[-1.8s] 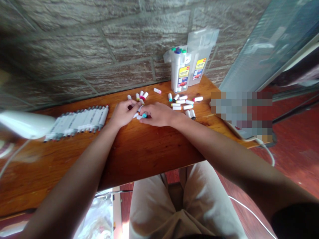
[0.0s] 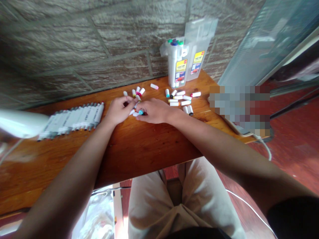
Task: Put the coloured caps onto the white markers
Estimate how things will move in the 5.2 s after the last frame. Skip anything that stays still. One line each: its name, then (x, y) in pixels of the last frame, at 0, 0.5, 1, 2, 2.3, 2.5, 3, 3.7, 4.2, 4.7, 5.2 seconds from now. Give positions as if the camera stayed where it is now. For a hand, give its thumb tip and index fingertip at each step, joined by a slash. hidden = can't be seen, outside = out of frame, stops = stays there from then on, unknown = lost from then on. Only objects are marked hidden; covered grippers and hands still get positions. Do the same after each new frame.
white cap with teal end: (141, 112) (141, 112) (141, 111) (141, 114) (141, 114) (141, 114) (140, 114) (139, 119) (139, 118) (138, 118) (138, 122)
white cap with dark green end: (137, 115) (137, 115) (137, 115) (137, 115) (137, 115) (137, 115) (137, 115) (135, 123) stops
left hand: (136, 101)/(137, 106) (136, 100)/(137, 106) (136, 101)/(137, 105) (137, 101)/(137, 105) (136, 101)/(137, 106) (136, 101)/(137, 106) (140, 101)/(138, 105) (139, 101)/(138, 105) (140, 101)/(139, 104) (139, 102)/(138, 105) (144, 104)/(143, 107)
right hand: (138, 117)/(139, 115) (137, 117)/(139, 114) (138, 117)/(139, 114) (137, 118)/(137, 116) (137, 119)/(137, 115) (137, 119)/(137, 115) (138, 120)/(137, 116) (135, 124)/(135, 122) (134, 124)/(134, 121) (135, 124)/(135, 121) (136, 128)/(135, 124)

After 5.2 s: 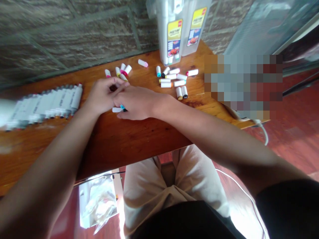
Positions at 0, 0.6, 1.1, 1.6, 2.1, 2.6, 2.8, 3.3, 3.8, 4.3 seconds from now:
white cap with dark green end: (117, 110) (118, 110) (116, 111) (117, 111) (117, 111) (118, 112) (117, 113) (115, 115) stops
left hand: (128, 85)/(129, 89) (127, 87)/(129, 89) (127, 86)/(128, 89) (127, 85)/(128, 89) (128, 86)/(129, 89) (129, 95)/(131, 90) (125, 95)/(129, 90) (129, 87)/(130, 90) stops
right hand: (120, 114)/(120, 110) (117, 111)/(120, 110) (117, 111)/(121, 110) (117, 111)/(121, 110) (118, 112)/(121, 111) (110, 110)/(126, 111) (115, 112)/(127, 112) (116, 113)/(122, 111) stops

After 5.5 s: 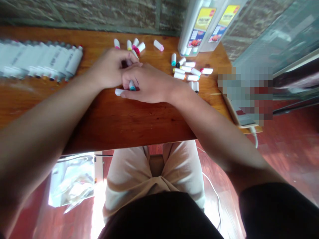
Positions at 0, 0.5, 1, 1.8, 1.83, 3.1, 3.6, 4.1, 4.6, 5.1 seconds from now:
left hand: (139, 69)/(139, 70) (140, 78)/(141, 74) (136, 76)/(142, 73) (136, 75)/(143, 72) (136, 75)/(143, 71) (134, 77)/(143, 73) (134, 77)/(142, 71) (137, 78)/(141, 73) stops
right hand: (119, 92)/(131, 91) (120, 99)/(134, 95) (120, 94)/(131, 100) (118, 94)/(131, 99) (118, 94)/(131, 99) (117, 94)/(131, 99) (117, 93)/(133, 96) (117, 94)/(131, 95) (116, 96)/(131, 96) (117, 95)/(127, 94)

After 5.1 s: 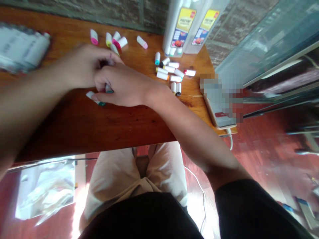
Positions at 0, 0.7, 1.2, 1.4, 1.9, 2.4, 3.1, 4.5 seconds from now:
white cap with teal end: (109, 89) hidden hidden hidden hidden hidden hidden outside
right hand: (90, 95)/(105, 94) (92, 95)/(108, 100) (88, 95)/(108, 100) (88, 95)/(108, 100) (90, 98)/(109, 102) (89, 95)/(109, 100) (84, 87)/(99, 98) unknown

